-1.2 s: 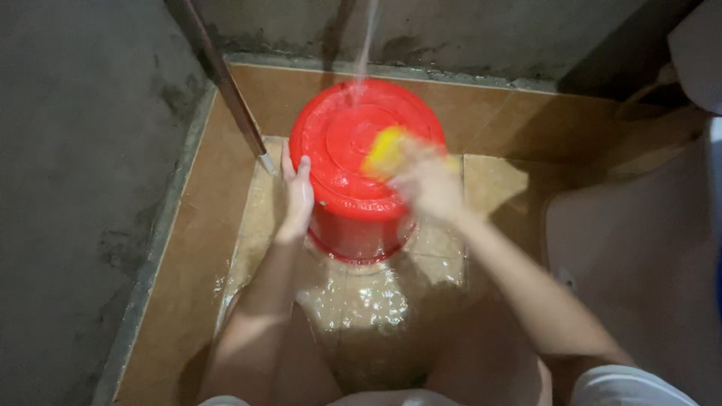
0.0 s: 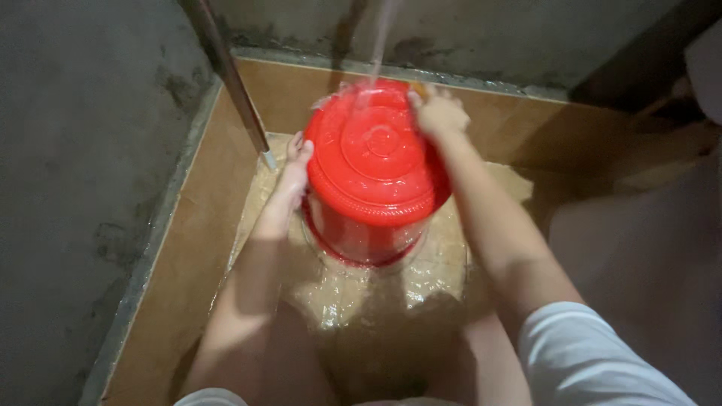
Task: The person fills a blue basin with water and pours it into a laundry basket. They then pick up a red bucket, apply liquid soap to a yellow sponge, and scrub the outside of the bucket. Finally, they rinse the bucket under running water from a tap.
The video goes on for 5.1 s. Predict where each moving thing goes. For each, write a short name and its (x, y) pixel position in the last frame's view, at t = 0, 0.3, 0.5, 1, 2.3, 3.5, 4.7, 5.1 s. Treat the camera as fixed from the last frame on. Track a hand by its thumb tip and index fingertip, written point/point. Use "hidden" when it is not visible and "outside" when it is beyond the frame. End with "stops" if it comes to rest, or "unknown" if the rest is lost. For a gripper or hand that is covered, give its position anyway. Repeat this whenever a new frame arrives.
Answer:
red plastic bucket: (372, 171) (385, 162) (404, 162) (433, 170) (423, 177) (383, 147) (352, 136) (357, 127)
yellow sponge: (420, 91) (459, 196) (492, 125) (506, 217) (554, 136) (495, 236) hidden hidden
left hand: (307, 143)/(301, 136) (304, 142)/(332, 146) (329, 153)/(344, 150) (401, 142)/(373, 126) (355, 173)/(348, 175) (342, 169)/(321, 165) (345, 74)/(351, 65) (270, 138)/(264, 99)
right hand: (409, 96)/(426, 84) (474, 135)/(448, 149) (495, 115)/(485, 112) (531, 181)/(506, 184) (532, 144)/(541, 117) (516, 212)/(503, 214) (392, 69)/(383, 73) (450, 131)/(445, 106)

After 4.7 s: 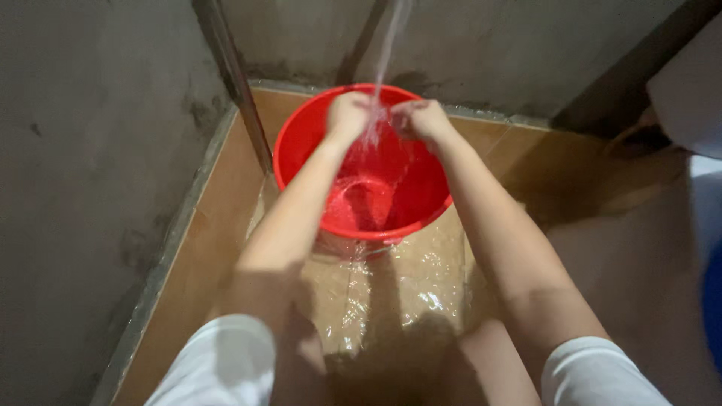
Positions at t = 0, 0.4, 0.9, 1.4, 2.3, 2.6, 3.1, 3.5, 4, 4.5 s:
red plastic bucket: (364, 167) (369, 159) (349, 191) (343, 236) (351, 227) (290, 247) (307, 253) (454, 246) (546, 201) (579, 213)
left hand: (358, 111)/(364, 104) (289, 168)/(286, 133) (286, 181)/(274, 135) (286, 256)/(258, 199) (314, 233)/(301, 183) (417, 218)/(420, 180) (458, 193)/(455, 189) (454, 181)/(464, 149) (469, 214)/(472, 186) (450, 244)/(435, 219)
right hand: (403, 108)/(394, 111) (456, 163)/(450, 140) (380, 135)/(373, 127) (317, 232)/(313, 228) (399, 246)/(412, 233) (389, 253)/(376, 266) (385, 284)/(374, 285) (535, 245)/(534, 221) (629, 215)/(648, 200) (516, 303)/(518, 292)

